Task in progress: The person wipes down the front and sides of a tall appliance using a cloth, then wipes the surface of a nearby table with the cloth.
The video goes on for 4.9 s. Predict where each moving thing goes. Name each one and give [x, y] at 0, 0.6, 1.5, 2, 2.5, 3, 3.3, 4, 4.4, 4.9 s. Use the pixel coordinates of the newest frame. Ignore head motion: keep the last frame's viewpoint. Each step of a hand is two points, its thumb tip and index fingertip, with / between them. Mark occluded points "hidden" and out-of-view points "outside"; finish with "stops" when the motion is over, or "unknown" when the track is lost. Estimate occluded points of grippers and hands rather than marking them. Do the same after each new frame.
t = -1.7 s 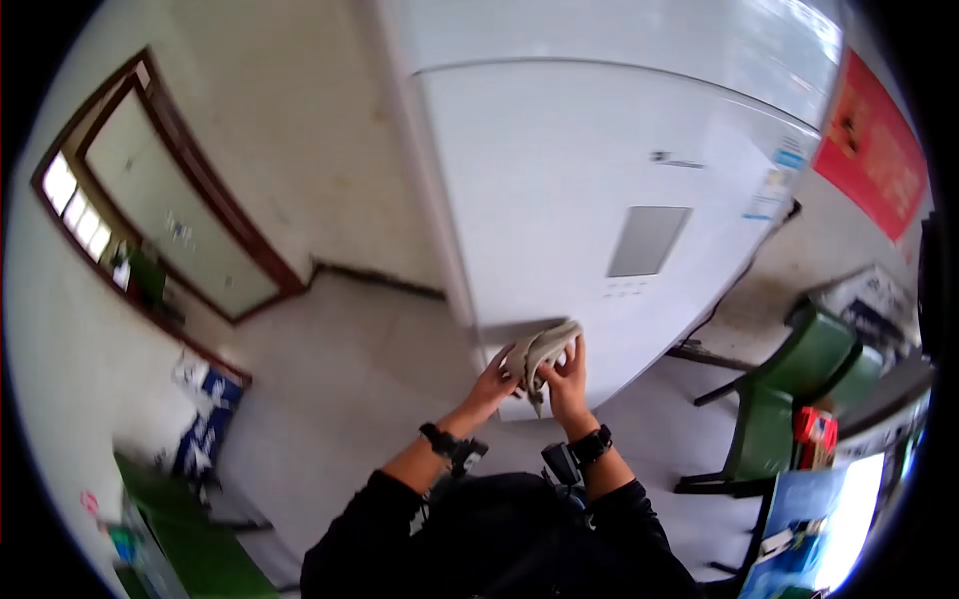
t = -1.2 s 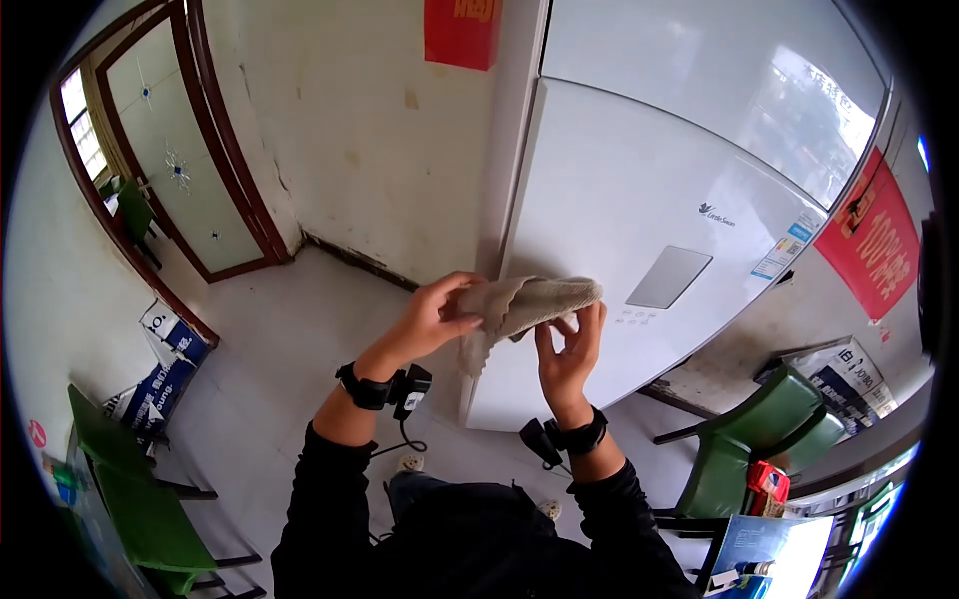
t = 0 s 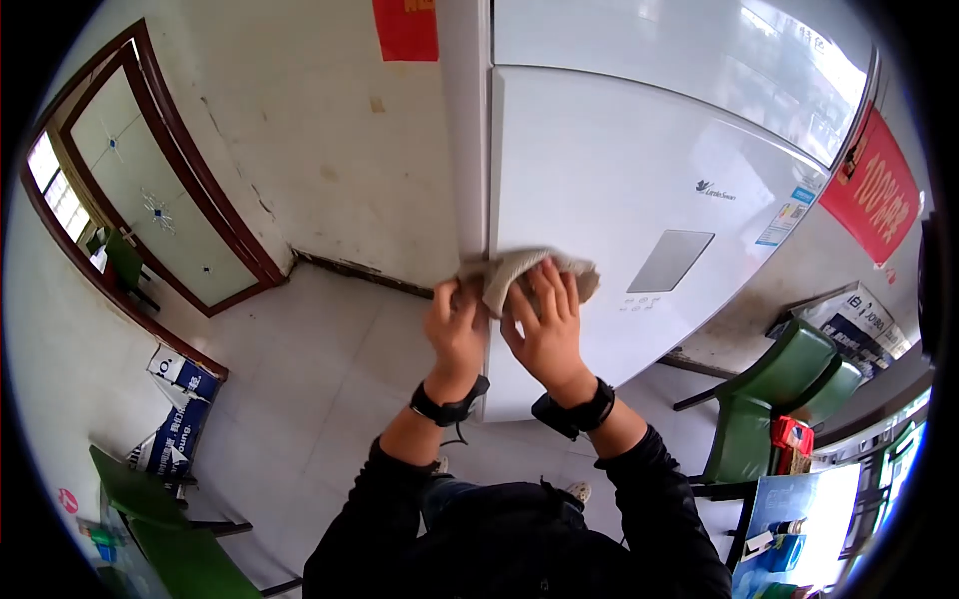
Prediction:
beige cleaning cloth: [524, 271] [507, 322] [504, 366] [500, 367] [500, 361] [492, 352] [492, 370] [492, 365] [477, 347] [469, 339]
left hand: [479, 298]/[478, 282] [476, 328]/[478, 319] [478, 396]/[485, 367] [479, 395]/[484, 367] [480, 386]/[485, 360] [486, 379]/[486, 352] [479, 394]/[482, 367] [488, 393]/[488, 366] [476, 377]/[477, 365] [470, 368]/[470, 352]
right hand: [512, 312]/[513, 282] [523, 336]/[520, 324] [516, 393]/[517, 371] [516, 390]/[517, 363] [514, 387]/[515, 366] [502, 382]/[501, 358] [510, 396]/[506, 377] [494, 392]/[499, 368] [487, 368]/[481, 347] [492, 360]/[482, 338]

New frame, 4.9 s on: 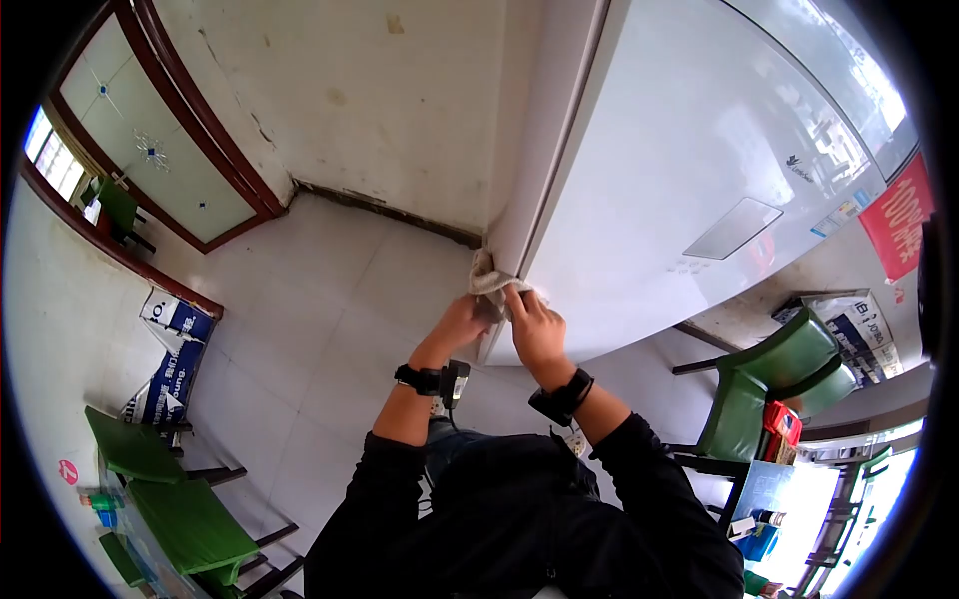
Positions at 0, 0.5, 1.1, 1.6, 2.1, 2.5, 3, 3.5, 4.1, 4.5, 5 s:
beige cleaning cloth: [493, 283] [491, 301] [488, 305] [521, 306] [499, 327] [531, 323] [583, 296] [533, 291] [568, 267] [529, 317] [542, 309]
left hand: [491, 316]/[492, 297] [485, 331]/[491, 306] [490, 318]/[492, 301] [496, 314]/[484, 284] [483, 341]/[479, 329] [488, 333]/[487, 319] [526, 336]/[531, 310] [491, 315]/[507, 288] [500, 280]/[517, 251] [485, 324]/[519, 306] [500, 316]/[523, 298]
right hand: [518, 309]/[510, 284] [516, 327]/[509, 307] [518, 327]/[515, 311] [547, 309]/[542, 297] [530, 332]/[523, 313] [577, 317]/[571, 307] [630, 298]/[639, 290] [538, 309]/[542, 290] [587, 268]/[586, 265] [561, 337]/[554, 330] [563, 328]/[554, 312]

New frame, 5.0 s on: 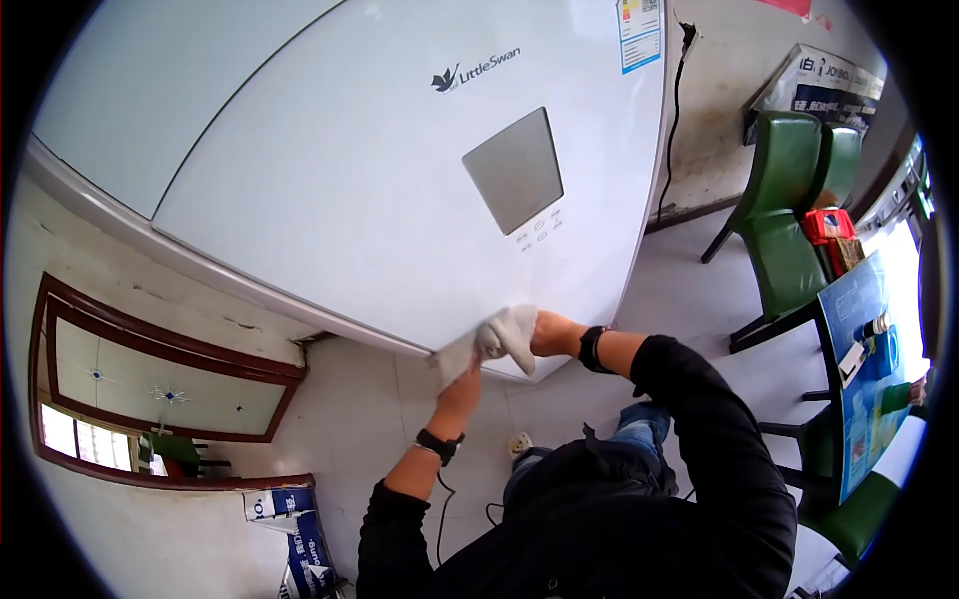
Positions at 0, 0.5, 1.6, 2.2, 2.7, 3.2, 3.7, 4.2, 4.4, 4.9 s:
beige cleaning cloth: [489, 340] [442, 311] [424, 290] [538, 258] [564, 307] [615, 194] [552, 323] [580, 269] [607, 252] [588, 301]
left hand: [464, 368]/[469, 342] [429, 347]/[425, 315] [393, 345]/[372, 318] [506, 319]/[511, 282] [527, 342]/[544, 312] [598, 233]/[606, 201] [522, 353]/[540, 326] [543, 311]/[559, 280] [586, 284]/[602, 253] [599, 295]/[592, 290]
right hand: [515, 345]/[497, 337] [475, 326]/[462, 310] [451, 296]/[441, 262] [539, 261]/[550, 233] [576, 316]/[577, 294] [607, 208]/[605, 185] [549, 332]/[551, 328] [573, 273]/[589, 258] [610, 255]/[622, 245] [590, 302]/[587, 294]

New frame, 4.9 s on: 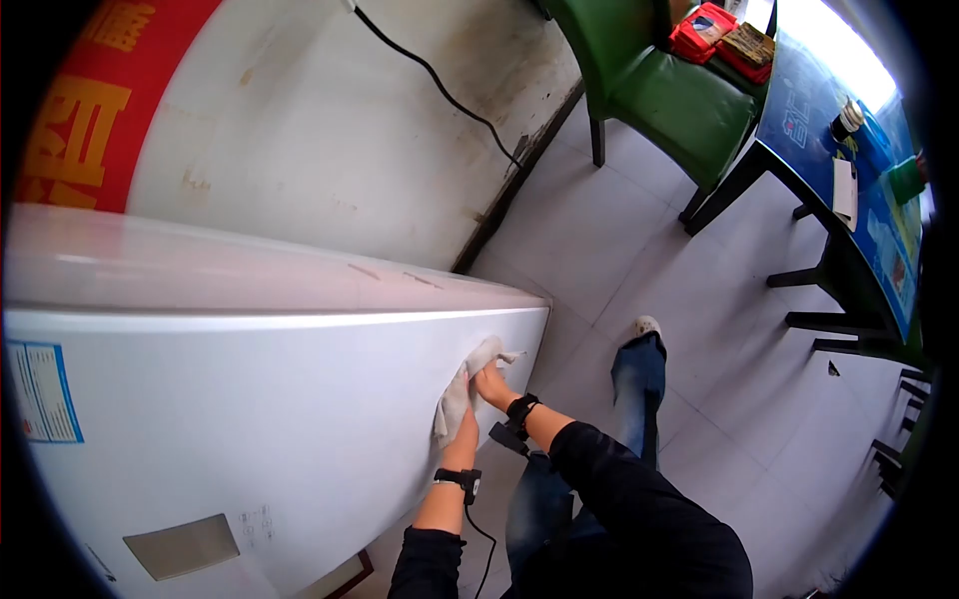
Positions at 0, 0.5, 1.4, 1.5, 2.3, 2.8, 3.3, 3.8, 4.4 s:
beige cleaning cloth: [466, 377] [376, 452] [352, 516] [363, 511] [400, 487] [256, 584] [366, 525] [340, 556] [400, 518]
left hand: [464, 380]/[457, 371] [373, 503]/[366, 492] [361, 539]/[353, 532] [365, 533]/[360, 523] [407, 523]/[386, 500] [288, 598]/outside [387, 553]/[358, 542] [377, 571]/[345, 564] [381, 542]/[358, 533]
right hand: [474, 368]/[468, 357] [367, 474]/[355, 442] [350, 531]/[333, 506] [366, 515]/[357, 488] [412, 456]/[420, 422] [287, 580]/[253, 584] [379, 522]/[357, 524] [348, 565]/[325, 574] [424, 502]/[408, 498]

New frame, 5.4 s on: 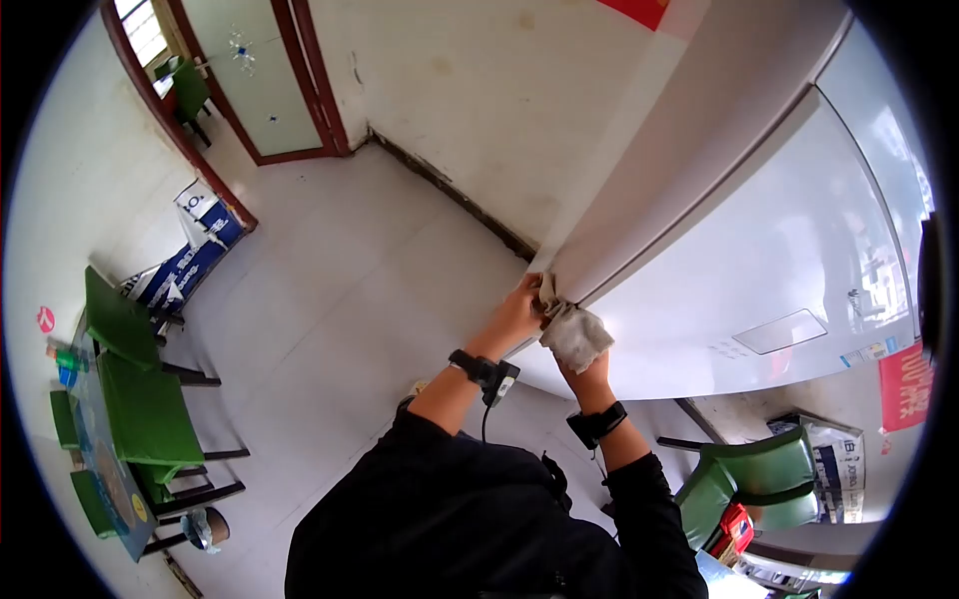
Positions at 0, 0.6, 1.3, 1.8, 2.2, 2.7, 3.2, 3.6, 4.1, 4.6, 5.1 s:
beige cleaning cloth: [569, 328] [554, 333] [549, 359] [656, 250] [579, 313] [633, 259] [640, 249] [553, 304] [617, 315] [658, 274] [597, 294]
left hand: [552, 312]/[550, 287] [531, 319]/[534, 308] [536, 353]/[545, 338] [593, 219]/[606, 192] [552, 317]/[556, 299] [596, 239]/[597, 231] [597, 234]/[599, 216] [529, 268]/[538, 265] [575, 299]/[581, 302] [602, 255]/[596, 254] [549, 274]/[555, 263]
right hand: [557, 340]/[557, 319] [568, 354]/[566, 353] [566, 366]/[556, 357] [647, 275]/[679, 254] [573, 335]/[573, 317] [635, 286]/[629, 270] [624, 284]/[619, 262] [546, 322]/[542, 311] [597, 338]/[597, 332] [657, 300]/[664, 290] [610, 320]/[606, 315]

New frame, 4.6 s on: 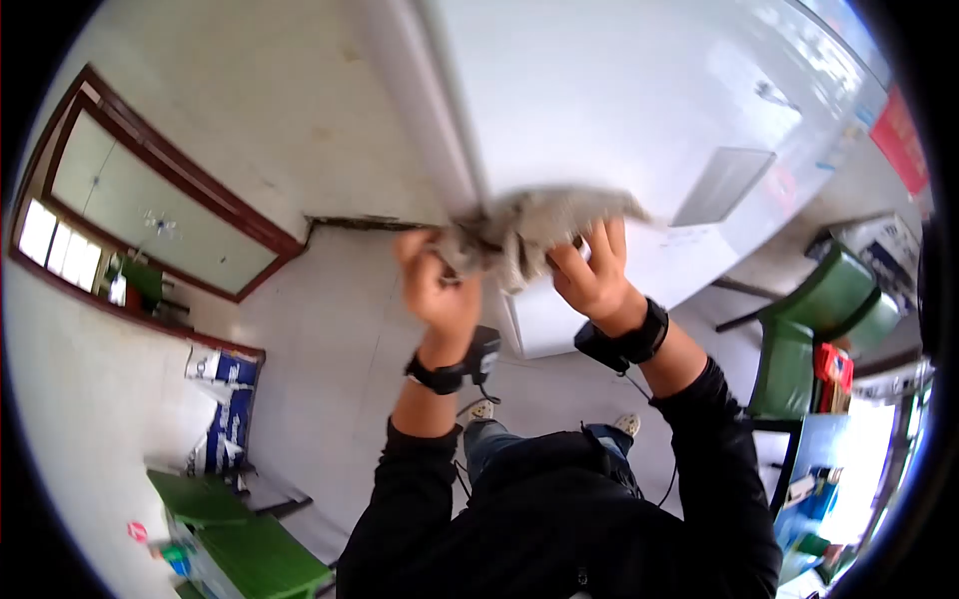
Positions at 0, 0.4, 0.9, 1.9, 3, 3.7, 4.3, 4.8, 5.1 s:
beige cleaning cloth: [532, 226] [506, 273] [527, 314] [524, 317] [518, 267] [544, 319] [547, 287] [581, 233] [560, 288]
left hand: [466, 246]/[454, 252] [454, 281]/[448, 272] [496, 314]/[494, 297] [504, 314]/[501, 316] [479, 282]/[475, 267] [508, 326]/[506, 332] [533, 289]/[530, 277] [550, 225]/[538, 205] [552, 277]/[550, 272]
right hand: [551, 250]/[545, 239] [538, 287]/[527, 287] [537, 322]/[527, 318] [533, 327]/[527, 325] [546, 287]/[537, 280] [563, 323]/[561, 321] [576, 295]/[576, 280] [606, 277]/[624, 248] [564, 313]/[563, 300]

